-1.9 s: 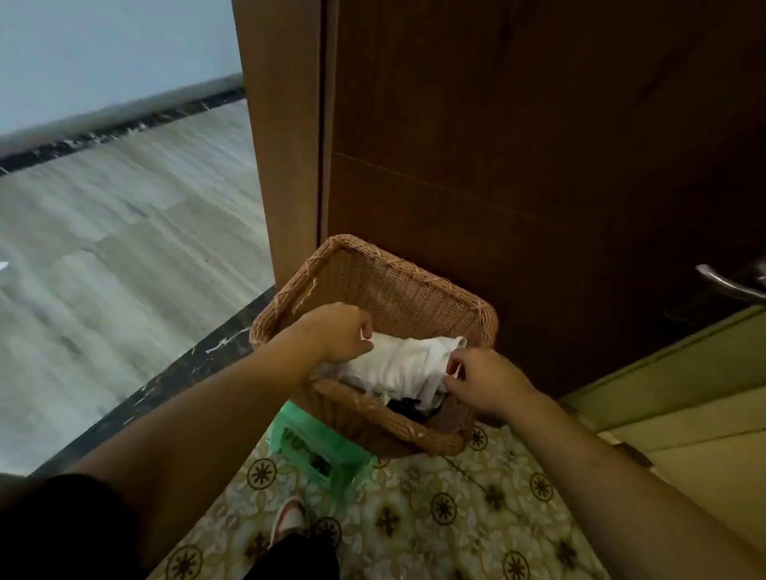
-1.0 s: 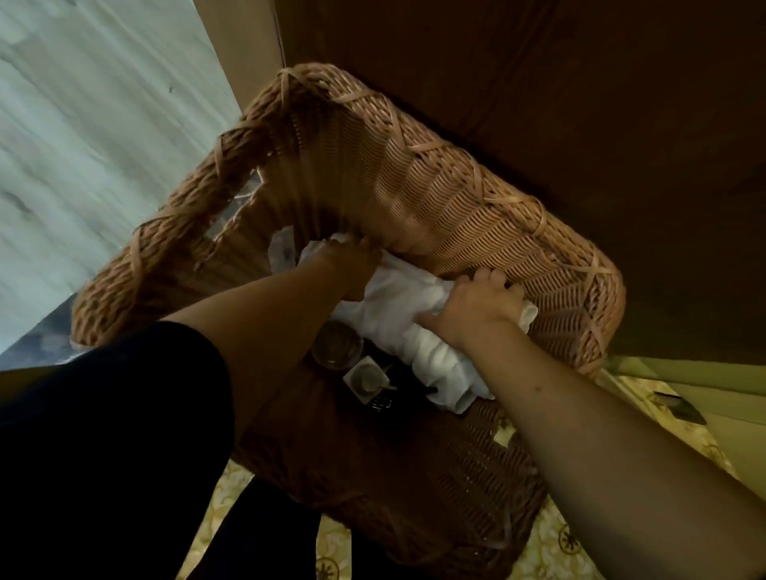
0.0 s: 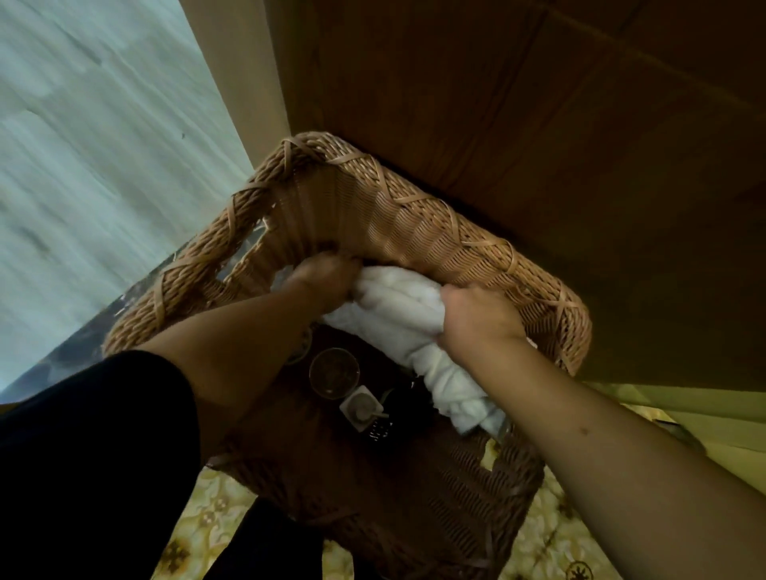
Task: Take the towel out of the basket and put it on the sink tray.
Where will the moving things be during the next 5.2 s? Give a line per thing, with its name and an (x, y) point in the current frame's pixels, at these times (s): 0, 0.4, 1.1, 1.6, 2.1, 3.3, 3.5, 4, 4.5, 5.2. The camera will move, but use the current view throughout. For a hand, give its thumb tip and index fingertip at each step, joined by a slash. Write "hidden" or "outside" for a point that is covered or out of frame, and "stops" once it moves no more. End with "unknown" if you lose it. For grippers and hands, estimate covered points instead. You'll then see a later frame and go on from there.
white towel: (405, 316) (416, 285) (368, 300) hidden hidden hidden hidden hidden hidden hidden
left hand: (353, 280)/(353, 264) (336, 260)/(339, 223) (27, 288)/outside unknown
right hand: (450, 319)/(449, 296) (496, 289)/(489, 246) unknown

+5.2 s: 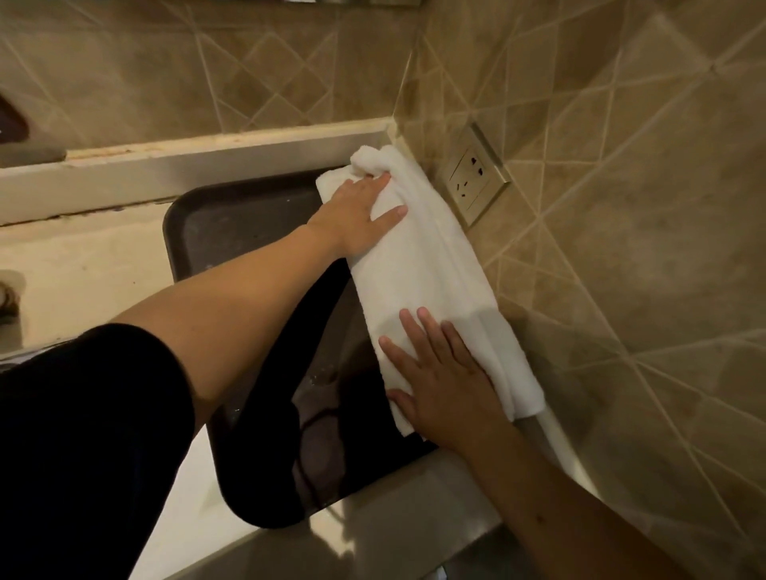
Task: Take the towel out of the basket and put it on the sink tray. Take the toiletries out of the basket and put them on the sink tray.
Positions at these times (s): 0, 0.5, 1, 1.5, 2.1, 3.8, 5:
white towel: (425, 281) (416, 253) stops
left hand: (404, 207)/(383, 173) (411, 344)/(402, 326) outside unknown
right hand: (392, 386)/(390, 334) (435, 438)/(434, 401) outside unknown

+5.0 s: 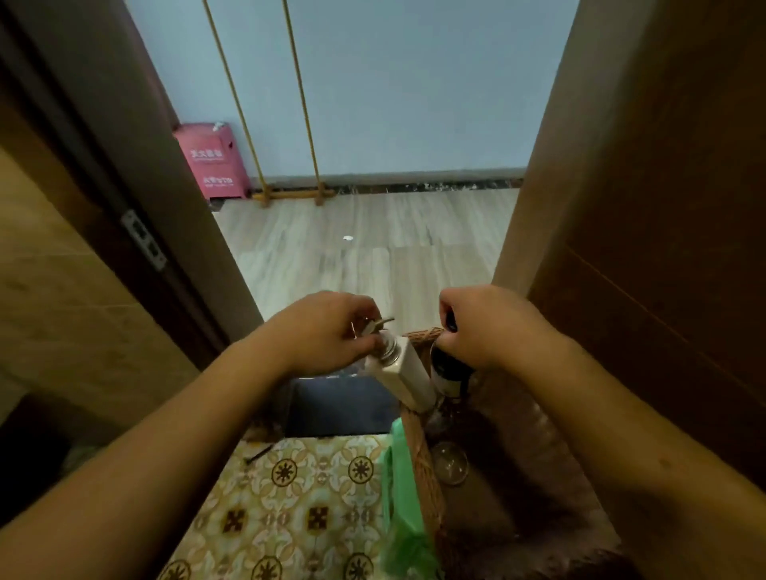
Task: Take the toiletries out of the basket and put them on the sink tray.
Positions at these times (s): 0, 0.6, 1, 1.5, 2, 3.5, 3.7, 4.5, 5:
white pump bottle: (402, 373) outside outside outside outside outside outside outside outside
dark pump bottle: (451, 368) (28, 455) outside outside outside outside outside outside outside
left hand: (383, 338)/(383, 324) outside outside outside outside outside outside outside outside
right hand: (437, 333)/(441, 323) outside outside outside outside outside outside outside outside

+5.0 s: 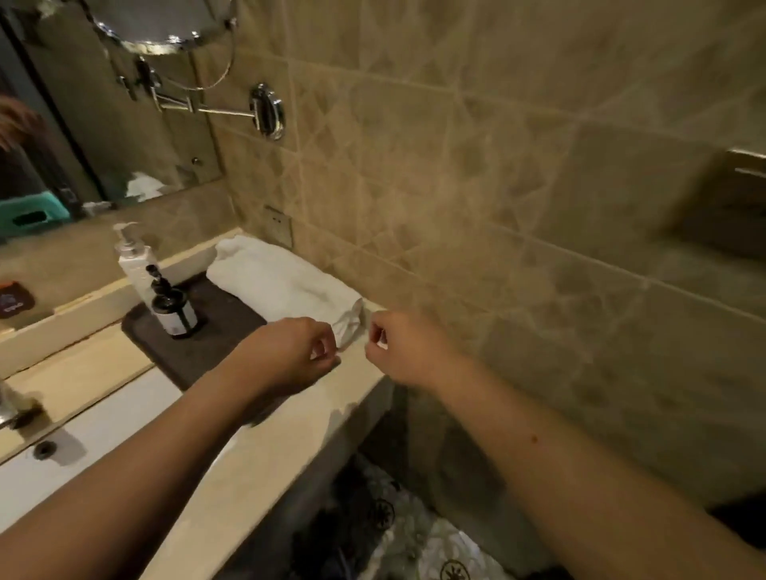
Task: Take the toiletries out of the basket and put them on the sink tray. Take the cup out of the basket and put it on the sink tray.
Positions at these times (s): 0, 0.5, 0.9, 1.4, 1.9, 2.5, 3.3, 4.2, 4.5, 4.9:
left hand: (341, 356)/(333, 352) outside outside unknown
right hand: (364, 344)/(375, 347) outside unknown

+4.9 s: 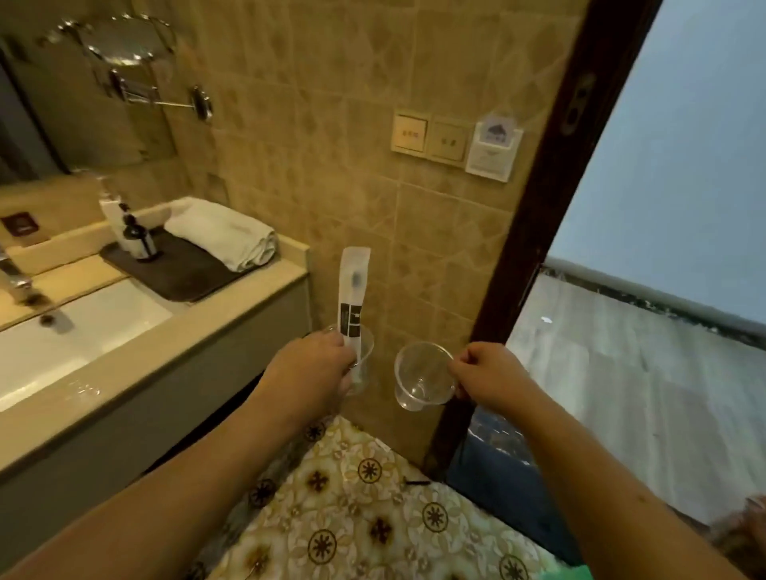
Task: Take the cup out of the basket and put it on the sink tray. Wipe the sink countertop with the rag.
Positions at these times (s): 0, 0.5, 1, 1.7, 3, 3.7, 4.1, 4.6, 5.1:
empty clear plastic cup: (425, 375) (281, 326) (238, 280) (198, 264) (190, 275) (190, 275) (190, 275) (190, 275) hidden
clear cup with wrapped toothbrush: (354, 346) (224, 324) (171, 262) (163, 246) (167, 257) (167, 257) (167, 257) (167, 257) hidden
left hand: (356, 371)/(352, 365) (227, 326)/(227, 327) (181, 261)/(181, 257) (159, 246)/(158, 241) (146, 258)/(141, 250) (100, 331)/(83, 341) outside outside outside
right hand: (448, 364)/(452, 377) (298, 307)/(303, 316) (252, 261)/(255, 267) (207, 249)/(206, 251) (198, 244)/(200, 244) (125, 295)/(127, 293) (50, 378)/(57, 377) outside outside

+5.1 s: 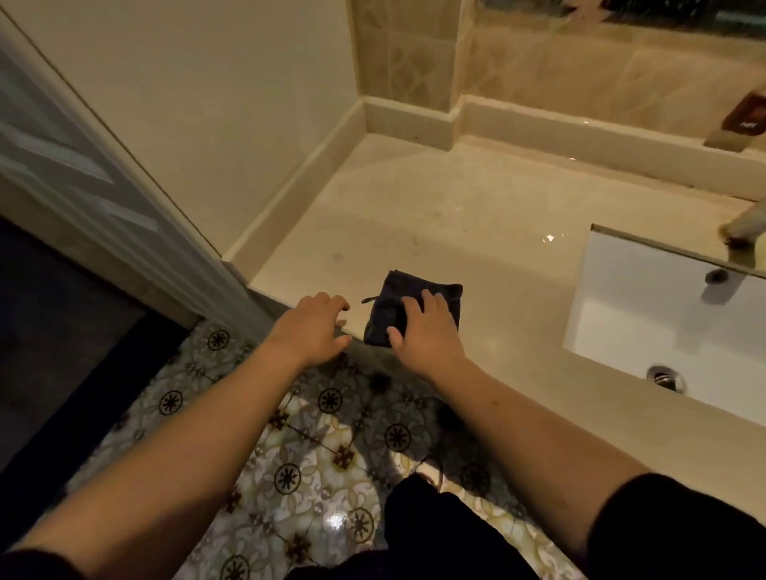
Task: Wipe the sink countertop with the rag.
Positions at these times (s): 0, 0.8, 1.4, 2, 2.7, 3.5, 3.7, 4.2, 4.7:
dark blue rag: (413, 310) (438, 318) (522, 295) (420, 245) (530, 261) (483, 274) (514, 285) (464, 200) (439, 280)
left hand: (352, 336)/(347, 305) (403, 276)/(398, 220) (386, 268)/(387, 204) (388, 270)/(388, 212) (383, 266)/(384, 204) (386, 267)/(387, 202) (385, 265)/(385, 199) (383, 260)/(384, 199) (394, 271)/(389, 208)
right hand: (391, 326)/(407, 299) (398, 311)/(433, 284) (490, 280)/(527, 269) (396, 238)/(411, 219) (502, 245)/(530, 234) (457, 268)/(472, 250) (486, 275)/(505, 259) (435, 192)/(456, 178) (413, 277)/(426, 253)

